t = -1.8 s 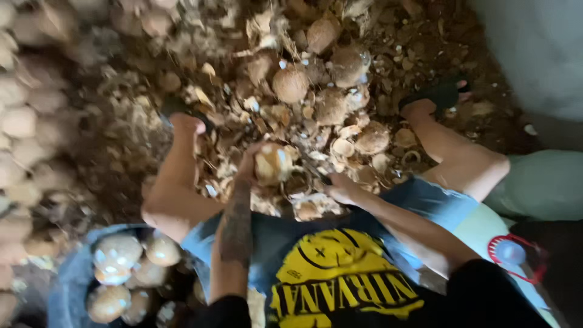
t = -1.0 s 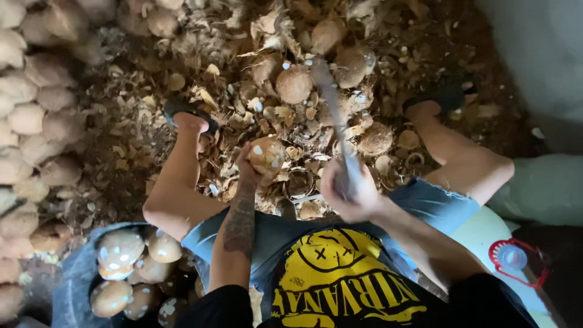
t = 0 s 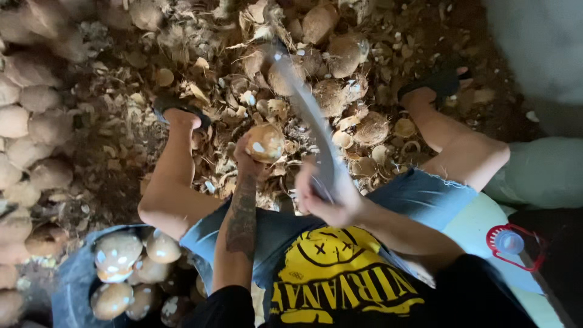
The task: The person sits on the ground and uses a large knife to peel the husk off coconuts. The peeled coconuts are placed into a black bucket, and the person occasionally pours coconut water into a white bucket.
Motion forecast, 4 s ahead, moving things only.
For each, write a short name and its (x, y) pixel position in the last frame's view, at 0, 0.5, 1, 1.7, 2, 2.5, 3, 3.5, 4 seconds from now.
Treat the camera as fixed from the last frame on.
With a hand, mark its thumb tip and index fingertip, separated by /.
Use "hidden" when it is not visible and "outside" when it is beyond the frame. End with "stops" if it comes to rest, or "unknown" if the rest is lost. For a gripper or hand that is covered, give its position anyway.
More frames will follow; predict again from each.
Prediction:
large curved knife: (312, 118) (297, 161) (298, 161) (311, 168) (311, 183) (290, 173) (284, 165) (295, 155) (289, 176)
peeled tan coconut with white spots: (264, 143) (267, 141) (267, 140) (270, 149) (264, 145) (272, 146) (265, 146) (267, 147) (270, 154)
left hand: (248, 137)/(259, 126) (249, 133)/(258, 119) (245, 128)/(258, 127) (253, 133)/(267, 137) (245, 132)/(261, 132) (255, 131)/(268, 134) (245, 132)/(263, 130) (244, 133)/(263, 130) (252, 136)/(269, 136)
right hand: (290, 203)/(288, 203) (302, 199)/(307, 204) (307, 199)/(313, 193) (310, 183)/(324, 193) (304, 195)/(306, 192) (306, 198)/(314, 193) (306, 199)/(310, 188) (313, 190)/(316, 181) (311, 192)/(306, 178)

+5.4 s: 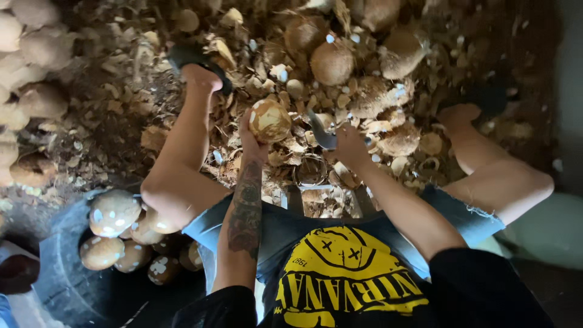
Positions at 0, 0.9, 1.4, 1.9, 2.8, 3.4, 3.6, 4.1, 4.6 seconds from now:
large curved knife: (322, 135) hidden hidden hidden (331, 140) (331, 140) (331, 140) (339, 150) (370, 149)
peeled tan coconut with white spots: (270, 121) (51, 243) (74, 237) stops
brown fibrous coconut: (332, 64) (332, 64) (332, 64) (332, 64) (332, 64) (336, 57) (337, 57) (322, 79) (301, 132)
left hand: (247, 107)/(263, 110) (15, 263)/(46, 240) (41, 260)/(55, 244) (60, 265)/(60, 257) (210, 73)/(207, 73) (344, 72)/(312, 59) (361, 58)/(310, 51) (319, 54)/(312, 59) (279, 112)/(294, 115)
right hand: (331, 144)/(331, 131) (27, 253)/(39, 225) (57, 241)/(49, 225) (61, 228)/(64, 212) (322, 90)/(322, 87) (351, 162)/(351, 140) (354, 153)/(348, 140) (360, 177)/(357, 167) (345, 198)/(348, 184)

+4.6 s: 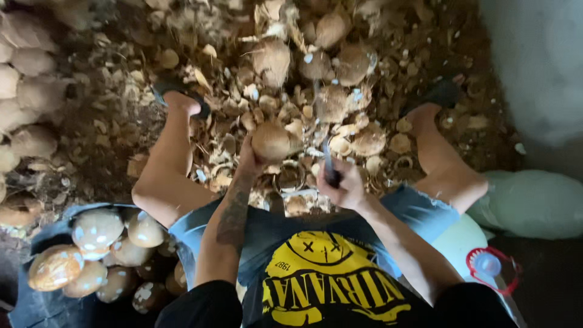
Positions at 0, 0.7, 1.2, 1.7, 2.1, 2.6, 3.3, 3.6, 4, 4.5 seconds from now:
large curved knife: (323, 137) (345, 190) (296, 160) (309, 147) (307, 142) (327, 92) (346, 82) (288, 146) hidden hidden
brown fibrous coconut: (271, 142) (263, 143) (258, 137) (263, 143) (299, 163) (285, 140) (258, 138) (238, 142) (264, 145) (276, 145)
tuft of coconut husk: hidden hidden hidden hidden hidden hidden (259, 105) (228, 111) (289, 106) (322, 83)
left hand: (249, 125)/(264, 129) (241, 136)/(255, 137) (258, 128)/(271, 126) (277, 143)/(275, 142) (290, 144)/(298, 152) (291, 164)/(296, 140) (247, 143)/(264, 129) (223, 143)/(231, 126) (264, 146)/(270, 130) (281, 143)/(288, 124)
right hand: (314, 191)/(315, 178) (308, 197)/(313, 200) (309, 195)/(311, 195) (300, 191)/(303, 165) (296, 181)/(302, 180) (296, 164)/(304, 161) (325, 122)/(332, 117) (299, 168)/(305, 153) (275, 140)/(281, 120) (310, 84)/(307, 104)

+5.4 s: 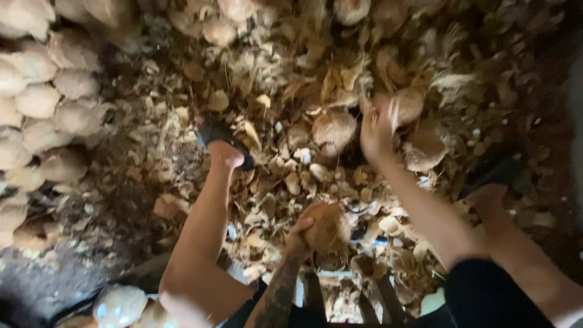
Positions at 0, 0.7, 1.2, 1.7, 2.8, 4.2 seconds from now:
large curved knife: (366, 242) (338, 245) (376, 303) outside outside (368, 304)
brown fibrous coconut: (326, 228) (303, 231) (299, 251) (313, 258) (310, 236) (312, 233)
left hand: (313, 220)/(324, 205) (281, 218)/(300, 202) (274, 235)/(297, 234) (298, 243)/(313, 236) (289, 228)/(308, 219) (289, 228)/(306, 222)
right hand: (360, 119)/(376, 107) (343, 253)/(350, 235) (360, 319)/(364, 315) outside outside outside/(360, 311)

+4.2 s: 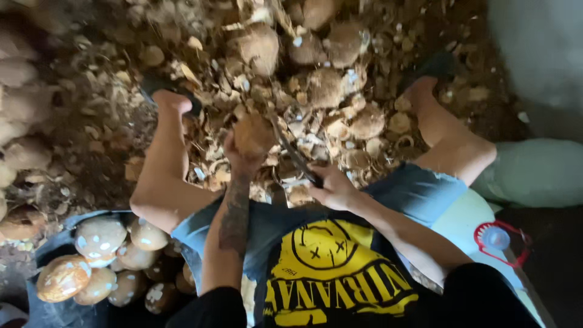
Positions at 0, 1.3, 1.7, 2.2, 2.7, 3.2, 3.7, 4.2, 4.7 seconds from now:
large curved knife: (293, 155) (282, 161) (343, 229) (292, 214) (288, 172) (297, 160) (347, 206) (284, 154) (279, 165)
left hand: (231, 134)/(246, 125) (230, 125)/(248, 116) (223, 129)/(247, 119) (235, 133)/(251, 123) (234, 131)/(248, 126) (232, 130)/(245, 122) (231, 131)/(250, 125) (235, 122)/(251, 112) (232, 130)/(258, 127)
right hand: (311, 199)/(310, 188) (297, 209)/(309, 214) (310, 225)/(310, 226) (312, 245)/(304, 228) (309, 210)/(314, 210) (314, 200)/(313, 198) (314, 205)/(313, 200) (290, 197)/(300, 209) (306, 195)/(307, 187)

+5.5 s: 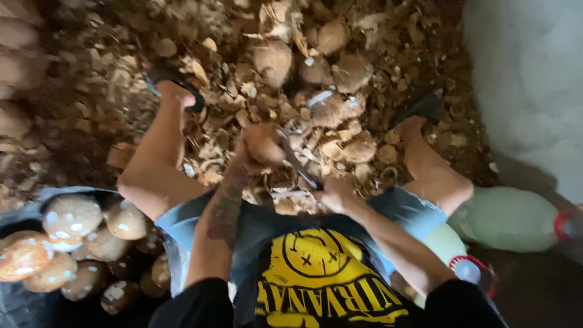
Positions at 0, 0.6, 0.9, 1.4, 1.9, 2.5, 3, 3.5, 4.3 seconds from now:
large curved knife: (296, 164) (302, 143) (275, 167) (376, 188) (288, 165) (314, 151) (305, 161) (297, 164) (298, 147)
brown fibrous coconut: (264, 145) (256, 130) (267, 142) (267, 143) (263, 132) (263, 133) (264, 128) (257, 130) (270, 144)
left hand: (244, 126)/(270, 127) (227, 125)/(253, 118) (251, 124)/(269, 128) (252, 130)/(269, 133) (238, 126)/(261, 115) (244, 124)/(263, 117) (244, 123)/(255, 118) (239, 125)/(253, 112) (249, 124)/(267, 127)
right hand: (309, 205)/(317, 207) (289, 196)/(297, 210) (304, 195)/(305, 190) (311, 199)/(316, 209) (300, 213)/(312, 221) (312, 196)/(318, 203) (296, 184)/(303, 197) (299, 196)/(307, 204) (304, 196)/(311, 201)

